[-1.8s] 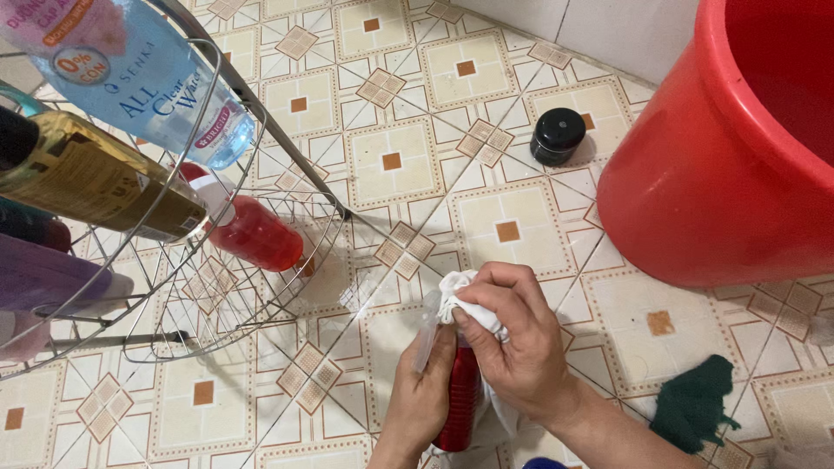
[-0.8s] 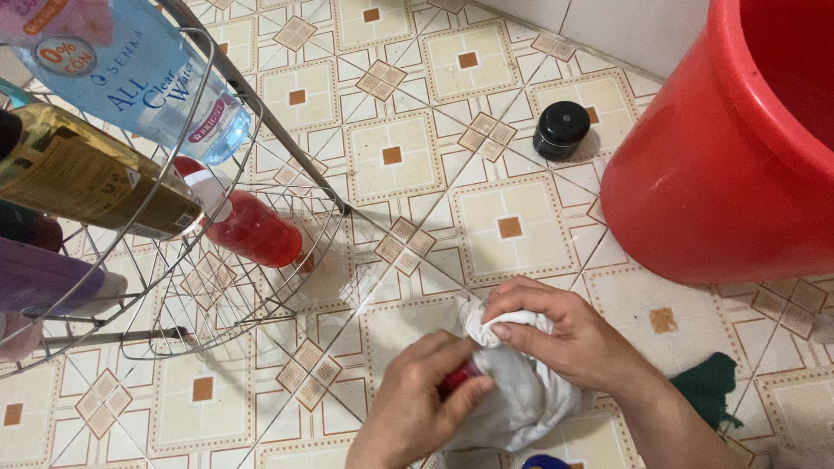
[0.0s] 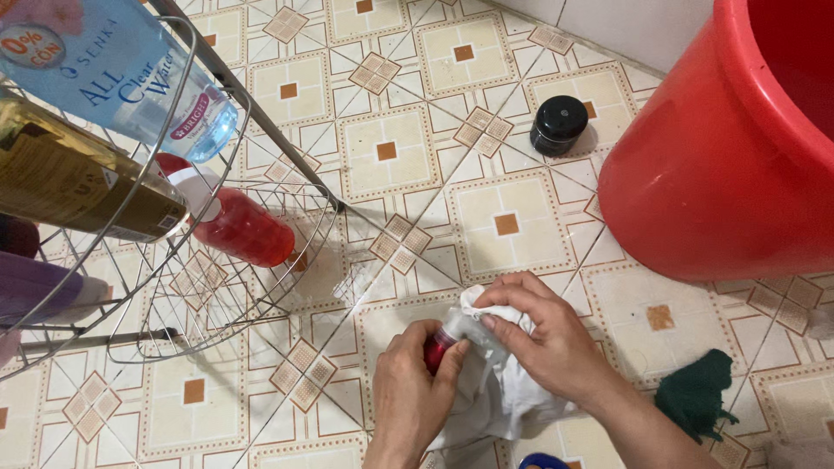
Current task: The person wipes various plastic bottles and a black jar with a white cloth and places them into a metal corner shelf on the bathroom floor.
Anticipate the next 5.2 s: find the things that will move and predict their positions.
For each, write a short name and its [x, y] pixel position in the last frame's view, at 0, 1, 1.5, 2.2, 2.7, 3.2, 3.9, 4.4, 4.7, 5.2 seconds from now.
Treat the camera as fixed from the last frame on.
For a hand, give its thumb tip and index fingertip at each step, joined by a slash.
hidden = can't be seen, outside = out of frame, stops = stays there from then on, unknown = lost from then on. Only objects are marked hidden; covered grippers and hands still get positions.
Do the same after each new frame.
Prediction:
red metallic spray bottle: [440, 349] [424, 348] [446, 378] [462, 384] [456, 395] [447, 389] [415, 337] [448, 354] [418, 364] [460, 382]
white cloth: [498, 384] [492, 386] [490, 374] [495, 397] [496, 379] [482, 377] [455, 372] [497, 400] [492, 412] [499, 424]
left hand: [463, 344]/[438, 324] [447, 327]/[436, 325] [433, 328]/[427, 331] [419, 326]/[459, 334] [413, 324]/[439, 295] [404, 326]/[425, 306] [399, 333]/[384, 312] [417, 334]/[408, 301] [354, 339]/[349, 307] [409, 337]/[442, 347]
right hand: [485, 324]/[478, 309] [485, 327]/[488, 299] [475, 361]/[478, 331] [470, 339]/[468, 317] [467, 352]/[471, 333] [462, 374]/[461, 358] [438, 382]/[442, 353] [469, 320]/[462, 315] [455, 344]/[448, 342] [459, 330]/[450, 322]

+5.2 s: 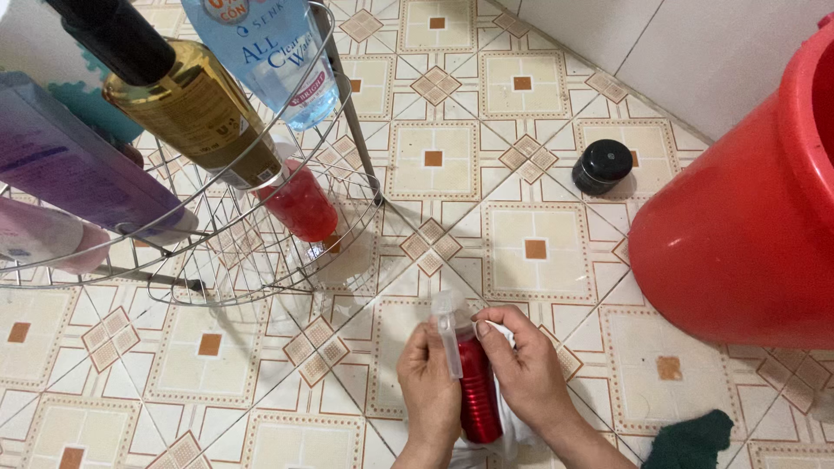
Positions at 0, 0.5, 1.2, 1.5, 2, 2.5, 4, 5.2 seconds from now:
red metallic spray bottle: [474, 379] [481, 354] [478, 367] [432, 352] [468, 368] [439, 357] [435, 347] [458, 291]
white cloth: [508, 423] [512, 419] [502, 376] [480, 370] [497, 357] [478, 365] [475, 418] hidden
left hand: [434, 328]/[462, 344] [499, 345]/[479, 318] [461, 329]/[472, 319] [401, 313]/[431, 312] [447, 317]/[476, 333] [412, 311]/[443, 319] [398, 307]/[428, 303] [468, 289]/[464, 274]
right hand: [484, 329]/[476, 321] [500, 317]/[491, 315] [492, 329]/[490, 321] [463, 374]/[466, 360] [484, 339]/[484, 325] [459, 376]/[459, 357] [480, 362]/[462, 365] [468, 233]/[469, 235]

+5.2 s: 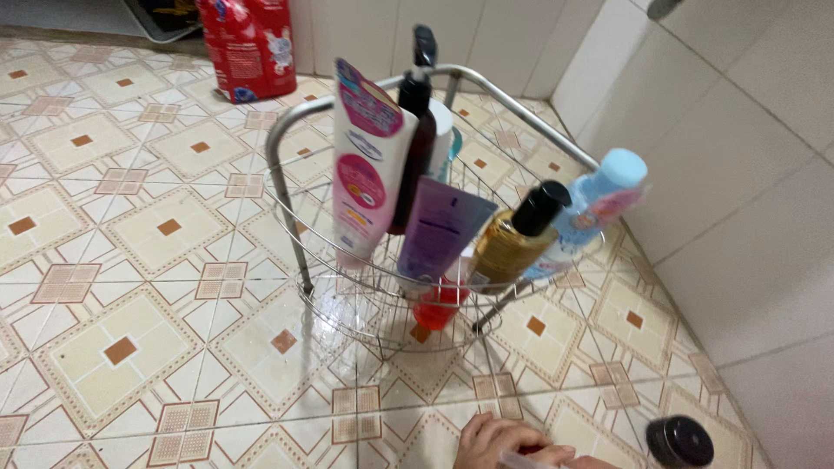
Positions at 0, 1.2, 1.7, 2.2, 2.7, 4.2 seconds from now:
red metallic spray bottle: [521, 461] [484, 133] [469, 195] [468, 205] [482, 197] [482, 197]
black jar: [679, 442] [679, 442] [679, 442] [679, 442] [679, 442] [603, 453]
left hand: outside/[554, 457] [605, 242]/[553, 124] [567, 267]/[520, 178] [581, 269]/[522, 177] [666, 264]/[620, 128] outside/[603, 452]
right hand: [554, 417]/[549, 417] [499, 85]/[526, 62] [482, 172]/[492, 146] [486, 188]/[477, 156] [562, 136]/[563, 89] [610, 464]/[653, 446]

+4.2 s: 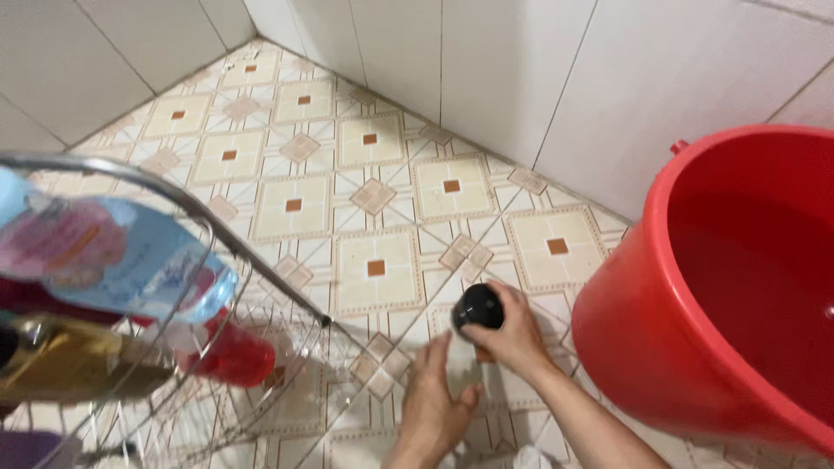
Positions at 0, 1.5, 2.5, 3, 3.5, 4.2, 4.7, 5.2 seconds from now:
white cloth: [532, 459] outside outside outside outside outside outside outside
black jar: [478, 311] outside outside outside [386, 468] outside outside outside
left hand: [476, 389]/[449, 333] outside outside/[403, 449] outside/[403, 459] outside/[369, 450] outside/[394, 446] outside/[430, 458] outside/[402, 454]
right hand: [471, 329]/[497, 281] outside outside [449, 451]/[445, 446] outside outside/[465, 461] [472, 459]/[470, 456] outside

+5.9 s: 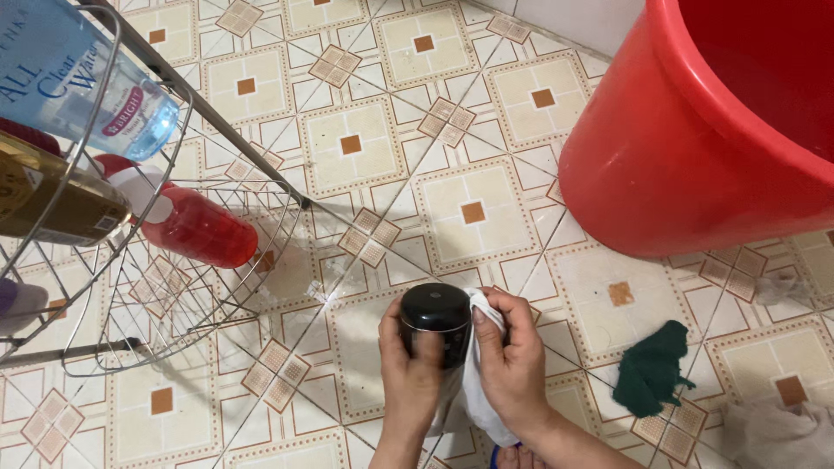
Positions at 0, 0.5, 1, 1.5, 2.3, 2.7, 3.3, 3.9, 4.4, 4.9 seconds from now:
white cloth: [476, 391] [476, 395] [462, 390] [466, 391] [467, 391] [478, 374] [450, 397] [471, 406] [488, 397] [467, 411]
black jar: [435, 323] [445, 335] [429, 333] [438, 334] [426, 332] [418, 331] [415, 345] [434, 357] [445, 366] [442, 366]
left hand: [413, 321]/[408, 297] [418, 343]/[441, 308] [434, 334]/[428, 308] [416, 334]/[433, 300] [386, 329]/[426, 300] [372, 325]/[415, 299] [392, 330]/[407, 306] [418, 353]/[423, 318] [439, 342]/[432, 322] [425, 331]/[423, 323]
right hand: [481, 315]/[483, 304] [481, 303]/[479, 297] [465, 321]/[469, 308] [476, 314]/[476, 299] [468, 314]/[466, 297] [479, 307]/[475, 293] [441, 362]/[432, 346] [485, 313]/[476, 298] [468, 315]/[460, 304] [448, 334]/[443, 321]

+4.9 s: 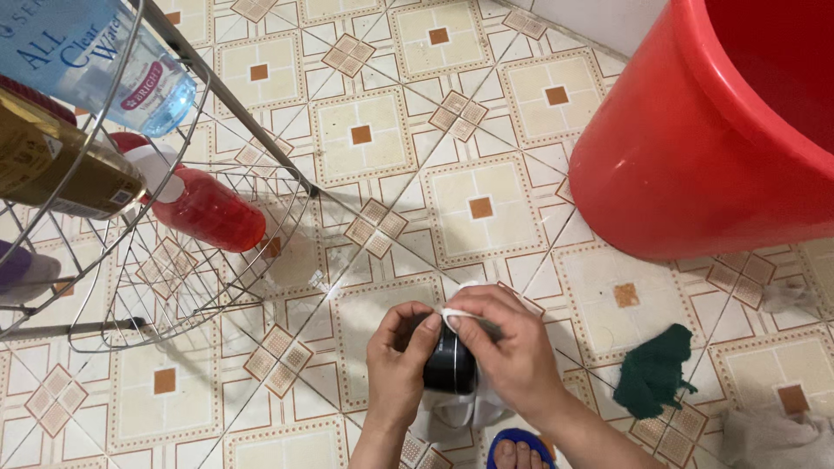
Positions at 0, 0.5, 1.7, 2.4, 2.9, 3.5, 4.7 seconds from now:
white cloth: [472, 401] [489, 386] [492, 383] stops
black jar: [447, 357] [447, 340] [452, 334] [453, 319] [424, 312] [421, 312] [445, 326]
left hand: [431, 322]/[429, 314] [394, 321]/[430, 309] [420, 313]/[438, 306] [473, 317]/[433, 285] [400, 302]/[421, 293] [398, 306]/[415, 289] [456, 324]/[435, 291]
right hand: [455, 324]/[451, 311] [489, 302]/[477, 294] [482, 289]/[475, 281] [491, 281]/[487, 278] [463, 327]/[471, 315] [484, 307]/[487, 297] [484, 298]/[490, 288]

